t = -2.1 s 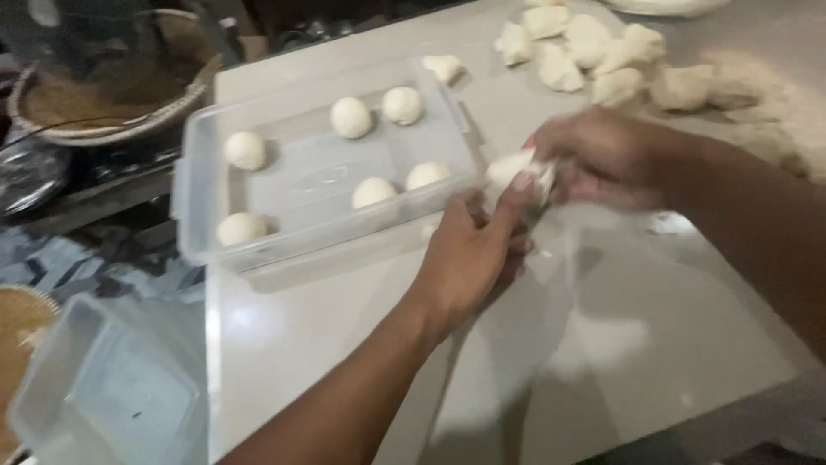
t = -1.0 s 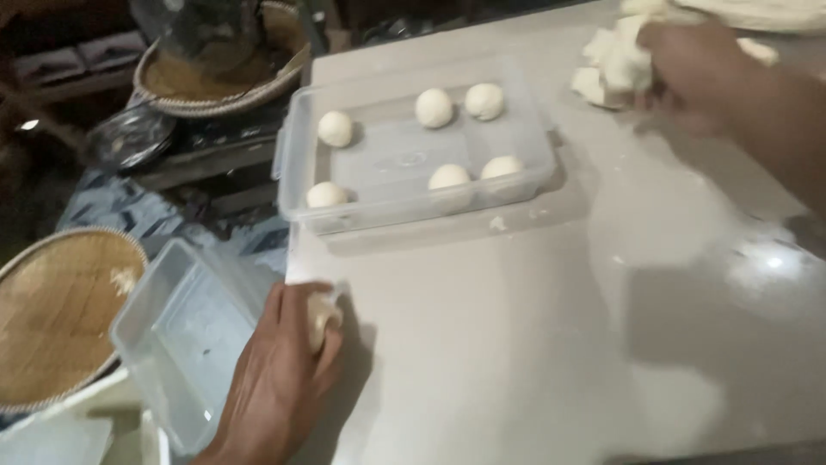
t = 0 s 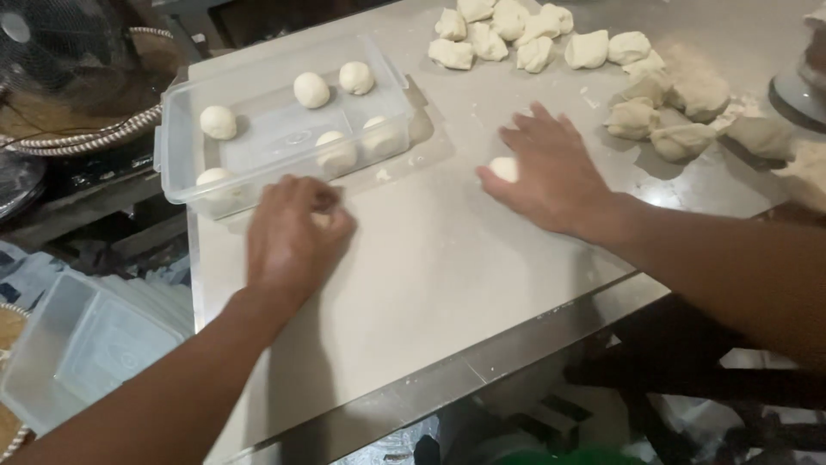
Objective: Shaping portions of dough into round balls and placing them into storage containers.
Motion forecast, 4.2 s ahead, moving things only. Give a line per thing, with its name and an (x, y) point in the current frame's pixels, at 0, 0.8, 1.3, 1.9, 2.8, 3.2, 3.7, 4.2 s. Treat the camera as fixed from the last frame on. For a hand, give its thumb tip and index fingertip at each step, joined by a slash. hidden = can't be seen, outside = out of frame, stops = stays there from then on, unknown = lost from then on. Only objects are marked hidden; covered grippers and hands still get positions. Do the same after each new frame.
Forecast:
dough piece: (320, 220) hidden hidden (324, 213) (291, 288) (268, 235) (241, 174) hidden
dough piece: (503, 169) (508, 209) (511, 237) (507, 185) (535, 218) (465, 185) (345, 142) (252, 109)
left hand: (339, 211)/(334, 201) (403, 203)/(398, 198) (346, 302)/(354, 283) (360, 208)/(335, 201) (316, 279)/(308, 275) (358, 230)/(350, 221) (266, 181)/(235, 176) (299, 154)/(266, 173)
right hand: (485, 178)/(506, 130) (439, 171)/(462, 125) (504, 262)/(496, 210) (486, 191)/(506, 136) (522, 241)/(514, 200) (442, 200)/(452, 163) (352, 134)/(376, 123) (269, 133)/(255, 88)

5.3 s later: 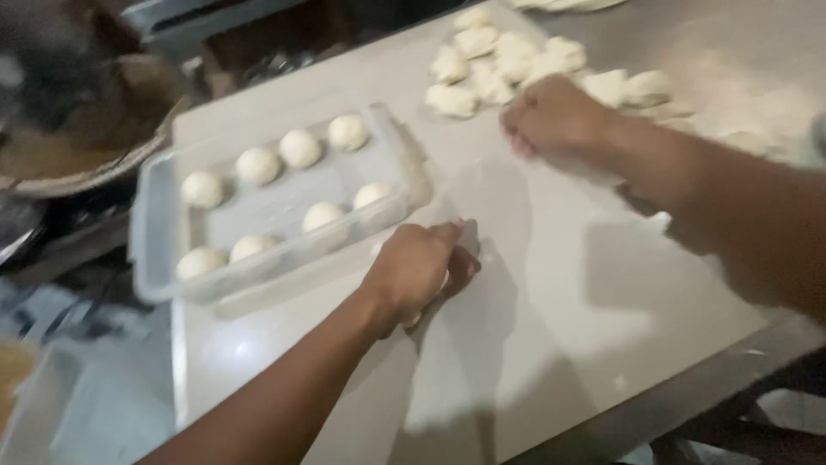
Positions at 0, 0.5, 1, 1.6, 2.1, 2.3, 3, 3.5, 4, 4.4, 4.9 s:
dough piece: (443, 278) hidden hidden hidden (330, 334) (261, 383) (269, 363) (364, 328) (319, 370) (284, 403) (190, 230)
dough piece: (452, 99) (481, 138) (501, 231) (542, 410) (548, 308) (603, 348) (598, 310) (486, 296) (519, 307) (549, 316) (270, 187)
left hand: (457, 221)/(467, 275) (301, 367)/(294, 342) (439, 322)/(442, 304) (347, 453)/(347, 417) (347, 326)/(350, 307) (283, 383)/(270, 351) (297, 353)/(283, 332) (389, 316)/(369, 309) (406, 386)/(403, 362) (305, 433)/(287, 384) (214, 252)/(180, 212)
right hand: (505, 123)/(508, 138) (493, 118)/(500, 126) (455, 299)/(483, 229) (524, 407)/(534, 331) (519, 292)/(530, 217) (582, 339)/(597, 283) (574, 312)/(591, 250) (456, 286)/(462, 215) (430, 370)/(421, 303) (523, 343)/(531, 291) (264, 210)/(273, 152)

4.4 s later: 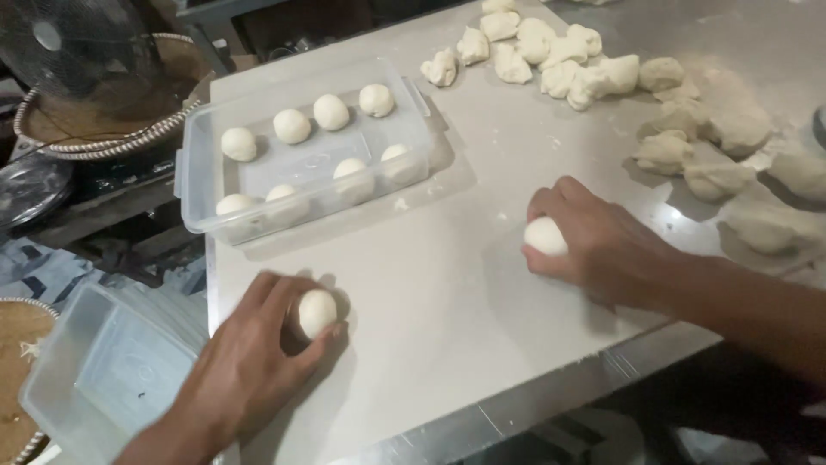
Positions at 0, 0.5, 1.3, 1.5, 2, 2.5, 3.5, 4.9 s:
dough piece: (316, 313) (233, 166) (237, 186) stops
dough piece: (545, 236) (313, 130) (299, 158) stops
dough piece: (439, 67) (439, 67) (430, 60) (462, 53) (448, 88) (423, 152) hidden hidden
dough piece: hidden hidden hidden hidden hidden (526, 208) hidden (531, 310)
left hand: (334, 337)/(316, 302) (254, 191)/(225, 155) (408, 140)/(411, 140) (446, 211)/(442, 215) (439, 214)/(433, 210) (449, 129)/(477, 158) (455, 241)/(454, 229) (394, 345)/(399, 309)
right hand: (522, 265)/(530, 226) (305, 149)/(314, 102) (435, 80)/(430, 60) (466, 27)/(465, 42) (508, 43)/(525, 42) (463, 183)/(451, 200) (472, 224)/(488, 184) (518, 330)/(522, 277)

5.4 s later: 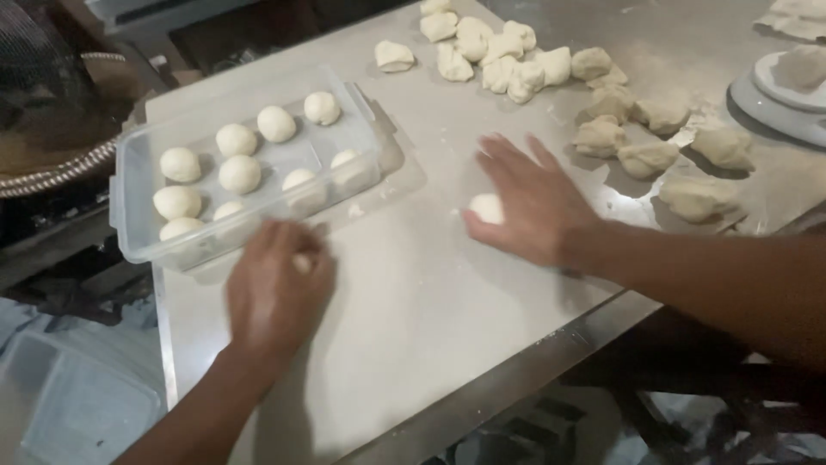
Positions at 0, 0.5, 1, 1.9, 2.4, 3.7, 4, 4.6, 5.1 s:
clear plastic container: (245, 168) (245, 168) (245, 168) (245, 168) (245, 168) (245, 168) (245, 168) (223, 150) (32, 276)
dough piece: (302, 262) hidden hidden hidden (319, 250) (269, 137) (262, 142) stops
dough piece: (487, 209) (483, 241) (480, 276) (457, 230) (445, 206) (305, 125) (308, 122) (300, 122) (300, 122)
left hand: (325, 255)/(315, 247) (363, 242)/(361, 234) (319, 337)/(315, 321) (394, 250)/(376, 244) (348, 241)/(320, 242) (276, 145)/(262, 126) (250, 119)/(240, 102) (96, 182)/(95, 216) outside
right hand: (465, 217)/(479, 151) (388, 245)/(380, 198) (466, 288)/(460, 239) (388, 261)/(388, 227) (426, 228)/(444, 191) (318, 130)/(301, 114) (306, 125)/(299, 92) (297, 98)/(331, 81) (135, 177)/(154, 177)

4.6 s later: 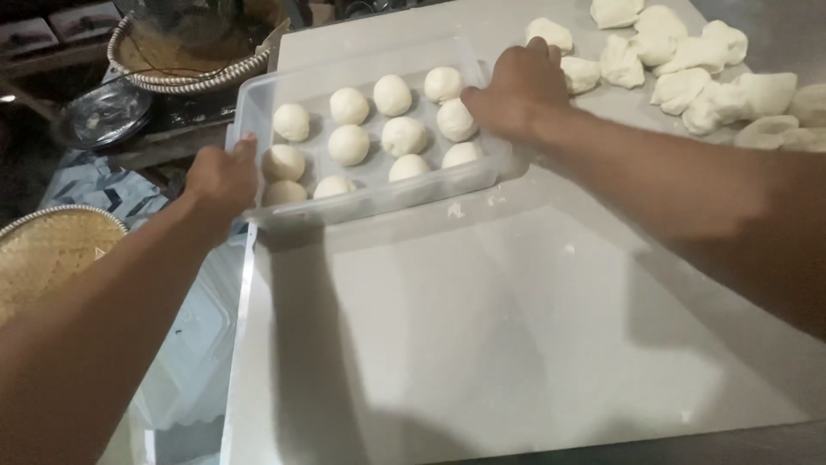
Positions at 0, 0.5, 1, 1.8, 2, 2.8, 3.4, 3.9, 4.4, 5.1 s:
clear plastic container: (372, 136) (200, 234) outside hidden hidden hidden hidden hidden hidden hidden
left hand: (249, 137)/(238, 166) outside/(30, 347) unknown
right hand: (464, 93)/(505, 79) (294, 160)/(306, 155) outside unknown

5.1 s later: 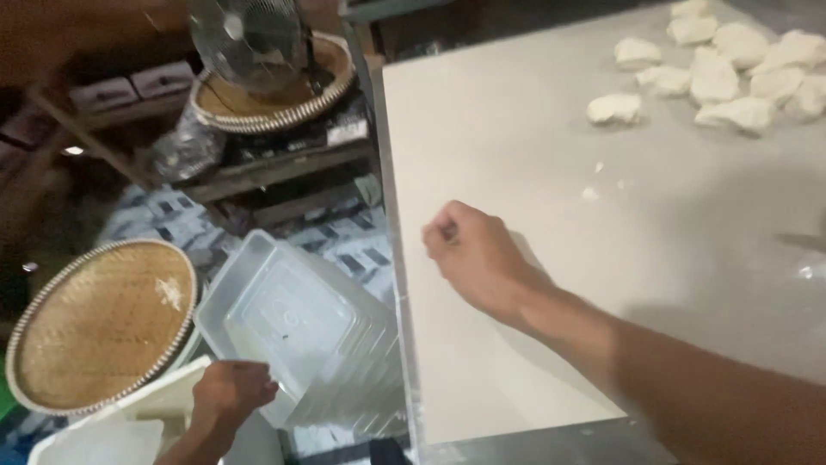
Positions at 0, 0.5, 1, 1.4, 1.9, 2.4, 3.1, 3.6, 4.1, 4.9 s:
clear plastic container: (281, 323) (300, 309) (301, 314) (309, 319) (310, 312) (300, 312) (294, 311) (298, 313) (309, 325) (469, 98)
left hand: (270, 368)/(266, 375) (307, 332)/(291, 326) (295, 325)/(291, 326) (158, 307)/(157, 316) (299, 316)/(289, 325) (299, 315)/(293, 326) (208, 343)/(209, 343) (192, 404)/(193, 398) (221, 407)/(223, 396) (292, 218)/(299, 203)
right hand: (431, 235)/(435, 245) (348, 283)/(367, 273) (351, 289)/(368, 283) (359, 291)/(375, 283) (359, 288)/(374, 276) (350, 291)/(366, 276) (348, 283)/(351, 268) (356, 287)/(352, 264) (349, 285)/(346, 271) (475, 142)/(497, 161)

